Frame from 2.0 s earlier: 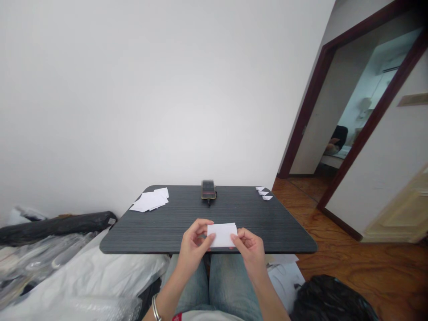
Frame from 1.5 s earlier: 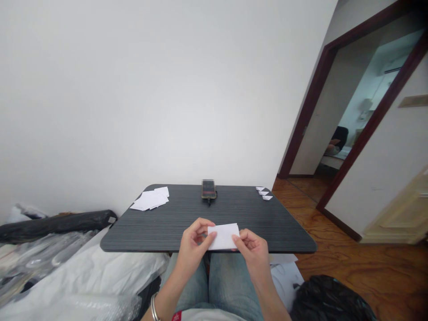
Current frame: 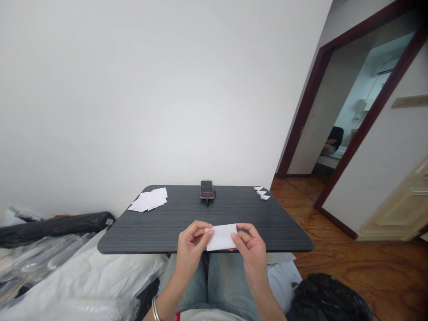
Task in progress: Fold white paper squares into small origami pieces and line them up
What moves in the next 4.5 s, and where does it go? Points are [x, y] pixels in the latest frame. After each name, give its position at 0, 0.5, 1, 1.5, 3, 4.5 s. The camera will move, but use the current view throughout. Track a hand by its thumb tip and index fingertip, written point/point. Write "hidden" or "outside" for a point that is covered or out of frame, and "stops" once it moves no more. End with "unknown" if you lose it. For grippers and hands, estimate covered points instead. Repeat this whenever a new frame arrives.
white folded paper: [221, 237] [221, 237] [221, 238] [218, 242] [220, 245] [216, 245]
left hand: [213, 231]/[212, 230] [213, 231]/[211, 230] [214, 231]/[211, 229] [220, 235]/[215, 245] [219, 234]/[215, 245] [217, 233]/[210, 241]
right hand: [232, 234]/[234, 232] [232, 233]/[231, 239] [232, 233]/[233, 241] [224, 236]/[225, 243] [224, 232]/[225, 242] [225, 243]/[219, 243]

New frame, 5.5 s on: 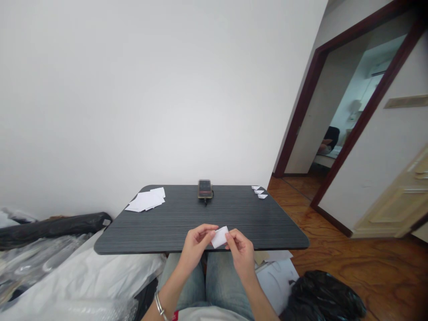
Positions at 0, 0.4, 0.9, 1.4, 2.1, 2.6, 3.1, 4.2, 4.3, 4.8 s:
white folded paper: [219, 236] [222, 237] [220, 236] [220, 236] [219, 238] [216, 246] [216, 250] stops
left hand: [216, 232]/[220, 231] [219, 237]/[221, 234] [216, 235]/[217, 232] [217, 235]/[217, 232] [217, 236]/[216, 231] [221, 238]/[220, 232] [221, 239]/[218, 242] [218, 236]/[213, 245] stops
right hand: [227, 234]/[226, 246] [228, 234]/[227, 246] [226, 233]/[224, 239] [227, 234]/[225, 234] [225, 235]/[226, 241] [222, 240]/[224, 247] [224, 241]/[225, 246] [226, 238]/[227, 247] [227, 238]/[227, 247] [228, 238]/[230, 250]

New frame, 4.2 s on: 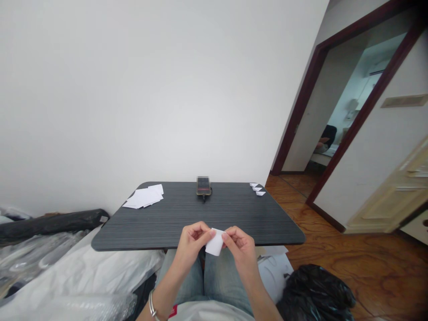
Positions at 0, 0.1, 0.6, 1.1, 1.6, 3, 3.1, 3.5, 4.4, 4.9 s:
white folded paper: [215, 243] [215, 244] [217, 245] [218, 242] [216, 245] [215, 235] [215, 234] [224, 225] [217, 230] [215, 233]
left hand: [216, 232]/[210, 241] [216, 232]/[211, 241] [218, 233]/[213, 242] [217, 232]/[213, 241] [217, 233]/[215, 242] [213, 228]/[217, 233] [213, 227]/[218, 229] [215, 229]/[216, 220] [213, 229]/[213, 226] [214, 232]/[214, 226]
right hand: [223, 234]/[224, 242] [224, 233]/[225, 243] [225, 233]/[227, 245] [225, 232]/[226, 241] [219, 233]/[220, 240] [219, 234]/[220, 245] [220, 235]/[221, 245] [228, 227]/[229, 237] [224, 232]/[223, 225] [220, 232]/[223, 233]

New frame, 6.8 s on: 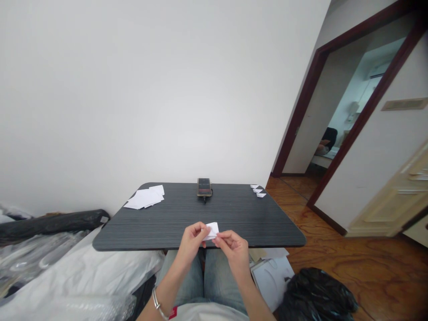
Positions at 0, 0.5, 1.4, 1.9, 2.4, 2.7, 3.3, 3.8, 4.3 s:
left hand: [212, 227]/[208, 236] [213, 231]/[210, 236] [214, 228]/[210, 235] [214, 229]/[211, 236] [215, 229]/[211, 237] [214, 229]/[209, 236] [215, 230]/[209, 230] [216, 229]/[211, 233] [215, 228]/[208, 224]
right hand: [217, 237]/[217, 235] [214, 237]/[214, 245] stops

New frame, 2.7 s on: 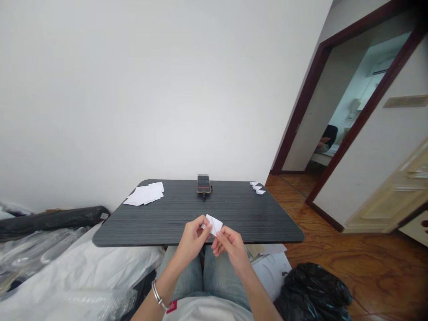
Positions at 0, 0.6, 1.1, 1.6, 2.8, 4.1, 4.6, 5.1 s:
left hand: [213, 225]/[209, 233] [215, 227]/[208, 226] [215, 225]/[210, 230] [214, 224]/[208, 220] [215, 224]/[211, 234] [211, 224]/[211, 235] [217, 230]/[212, 237] [220, 233]/[212, 242]

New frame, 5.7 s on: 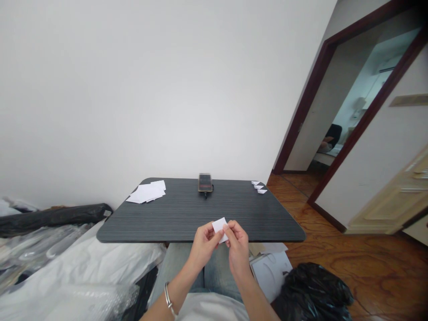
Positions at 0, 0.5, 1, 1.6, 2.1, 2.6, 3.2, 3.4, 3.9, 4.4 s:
left hand: [228, 230]/[227, 233] [228, 240]/[227, 236] [213, 227]/[215, 230] [215, 223]/[212, 222] [216, 228]/[214, 230] [213, 227]/[212, 228] [214, 225]/[214, 229] [215, 225]/[213, 231] [212, 222]/[212, 225] [218, 225]/[213, 231]

